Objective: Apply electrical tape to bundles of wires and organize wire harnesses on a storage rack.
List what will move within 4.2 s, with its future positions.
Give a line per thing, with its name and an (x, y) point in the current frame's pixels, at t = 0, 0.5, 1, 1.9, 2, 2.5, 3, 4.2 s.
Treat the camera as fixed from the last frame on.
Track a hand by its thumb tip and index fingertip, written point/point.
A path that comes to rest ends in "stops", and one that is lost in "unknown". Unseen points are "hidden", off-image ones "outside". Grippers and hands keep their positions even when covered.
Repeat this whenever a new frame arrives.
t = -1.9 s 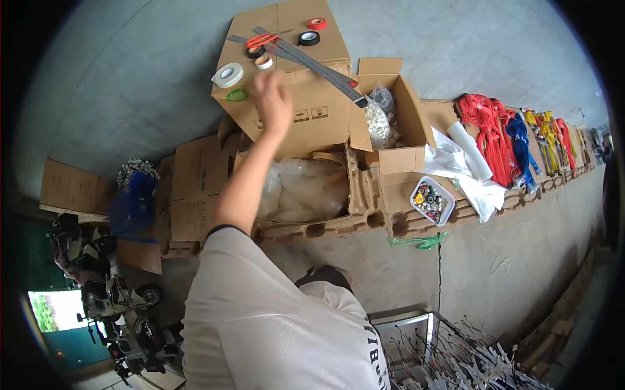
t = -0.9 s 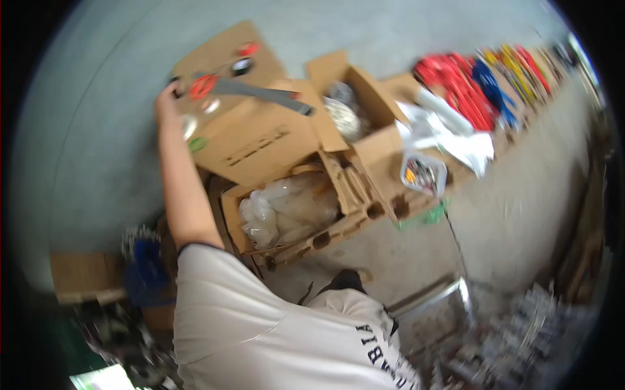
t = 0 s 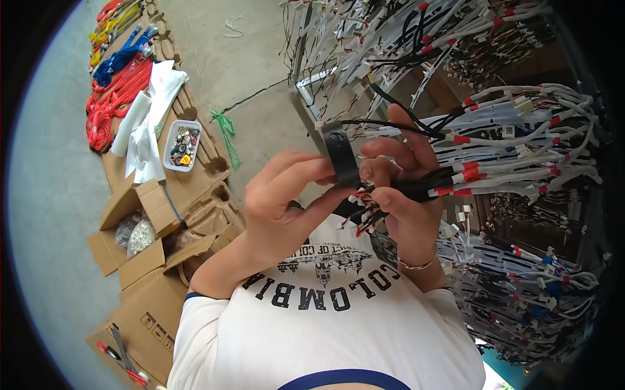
black electrical tape roll: (340, 156) (369, 158) (376, 149) (373, 152) (371, 156) (373, 175) (379, 181) (379, 183)
left hand: (340, 191)/(340, 162) (334, 190)/(344, 169) (351, 161)/(361, 152) (354, 164)/(354, 147) (353, 159)/(352, 147) (343, 164)/(359, 144) (344, 163)/(350, 167) (346, 185)/(372, 167)
right hand: (372, 192)/(402, 111) (369, 192)/(397, 126) (370, 185)/(395, 127) (373, 188)/(387, 150) (375, 192)/(390, 141) (382, 204)/(389, 163) (384, 210)/(386, 160) (383, 214)/(377, 161)

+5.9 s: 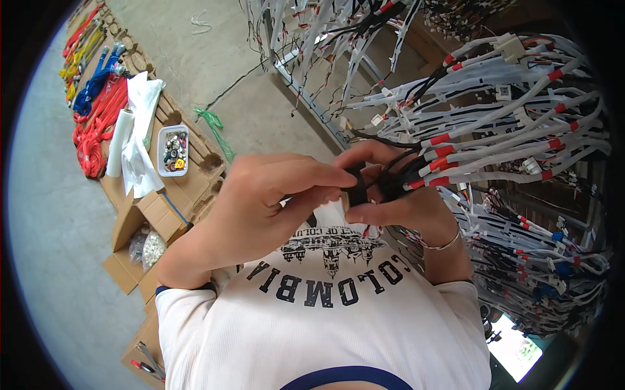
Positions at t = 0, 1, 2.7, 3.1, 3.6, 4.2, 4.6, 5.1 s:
black electrical tape roll: (355, 187) (376, 210) hidden (399, 239) hidden hidden hidden (141, 346)
bundle of black and white wire harnesses: (420, 168) (424, 179) (411, 169) (426, 195) (429, 163) (408, 154) (355, 78) (379, 89)
left hand: (320, 189)/(346, 182) (331, 178)/(339, 171) (338, 187)/(336, 183) (344, 219)/(334, 210) (309, 146)/(320, 153) (362, 152)/(341, 98) (377, 150)/(345, 100) (139, 330)/(135, 350)
right hand: (349, 221)/(337, 173) (379, 194)/(350, 183) (361, 193)/(353, 180) (395, 219)/(373, 209) (382, 210)/(371, 220) (406, 153)/(384, 144) (379, 100)/(364, 89) (343, 64)/(330, 38)

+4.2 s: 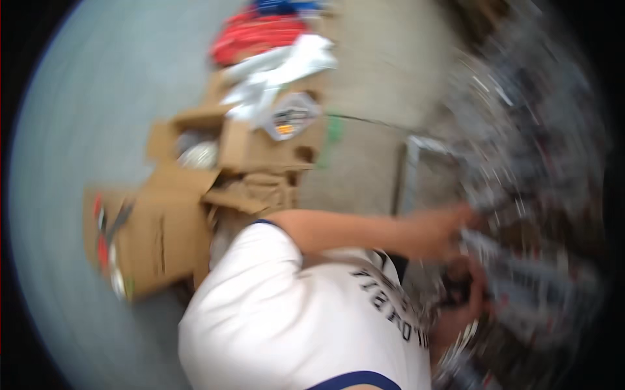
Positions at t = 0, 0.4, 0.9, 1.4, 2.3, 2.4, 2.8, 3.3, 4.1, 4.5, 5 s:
bundle of black and white wire harnesses: (478, 283) (493, 222) (498, 238) (502, 255) (493, 286) (496, 283) (505, 272) (505, 262) (502, 270) stops
left hand: (462, 262)/(474, 224) (467, 268)/(472, 226) (153, 195)/(128, 201) (102, 243)/(95, 245) (441, 231)/(462, 219) (439, 228)/(459, 216) (442, 239)/(453, 229) (442, 246)/(456, 232) (437, 242)/(455, 231) (439, 259)/(461, 241) (444, 265)/(458, 244)
right hand: (477, 282)/(469, 267) (493, 244)/(486, 230) (491, 208)/(495, 185) (485, 240)/(488, 225) (475, 266)/(478, 257) (478, 265)/(481, 256) (481, 273)/(480, 262) (490, 267)/(484, 262) (487, 273)/(482, 268) (493, 264)/(485, 262) (474, 275)/(485, 259)

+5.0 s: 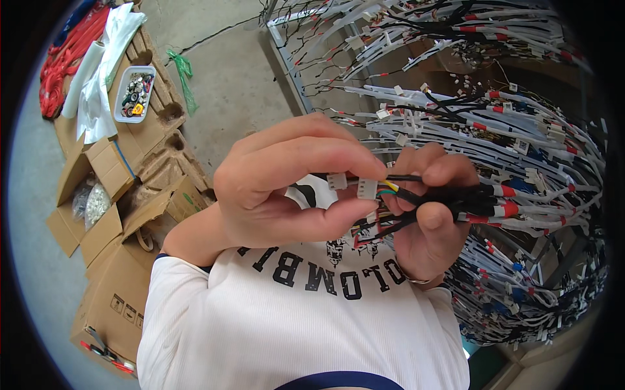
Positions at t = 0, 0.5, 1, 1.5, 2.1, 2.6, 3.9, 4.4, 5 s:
bundle of black and white wire harnesses: (479, 201) (481, 199) (481, 198) (476, 195) (467, 179) (451, 183) (451, 200) (451, 199) (450, 187)
left hand: (360, 209)/(367, 169) (363, 221)/(377, 178) (364, 213)/(380, 168) (357, 58)/(367, 33) (388, 181)/(387, 163) (362, 212)/(374, 182) (357, 209)/(367, 172) (350, 202)/(367, 173) (353, 190)/(367, 148)
right hand: (423, 216)/(433, 168) (430, 205)/(427, 187) (424, 211)/(428, 194) (484, 218)/(446, 151) (429, 173)/(417, 152) (379, 205)/(383, 167) (381, 204)/(393, 180) (377, 203)/(390, 181) (381, 181)/(393, 167)

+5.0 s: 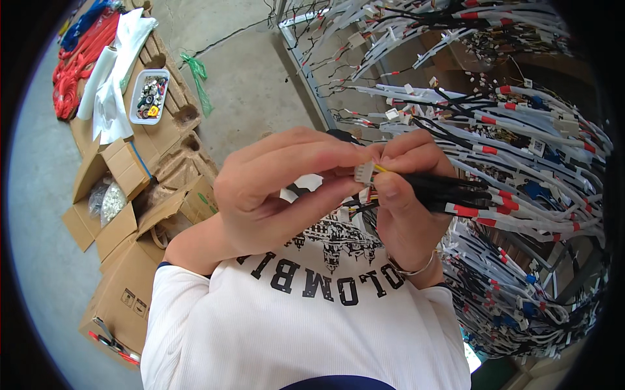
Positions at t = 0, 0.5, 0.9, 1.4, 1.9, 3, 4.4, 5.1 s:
bundle of black and white wire harnesses: (449, 195) (448, 185) (446, 198) (444, 196) (467, 208) (458, 206) (444, 185) (441, 187)
left hand: (342, 197)/(352, 152) (331, 186)/(336, 154) (338, 195)/(348, 166) (345, 197)/(351, 161) (327, 66)/(319, 30) (361, 137)/(369, 99) (339, 197)/(338, 172) (336, 196)/(337, 172)
right hand: (369, 187)/(384, 172) (380, 172)/(393, 164) (385, 195)/(399, 185) (391, 196)/(403, 183) (482, 213)/(419, 123) (414, 188)/(405, 161) (386, 186)/(390, 167) (387, 185)/(391, 165)

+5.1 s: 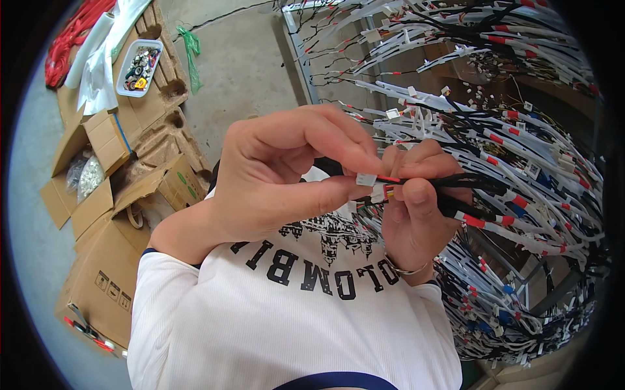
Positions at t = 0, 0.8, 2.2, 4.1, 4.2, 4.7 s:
bundle of black and white wire harnesses: (459, 202) (460, 211) (460, 205) (463, 221) (464, 221) (465, 211)
left hand: (349, 196)/(361, 173) (350, 202)/(374, 163) (385, 108)/(396, 71) (365, 166)/(382, 153) (365, 166)/(382, 153) (359, 194)/(366, 136)
right hand: (406, 192)/(409, 171) (411, 190)/(410, 167) (470, 206)/(444, 157) (387, 196)/(410, 183) (388, 196)/(411, 183) (398, 178)/(425, 168)

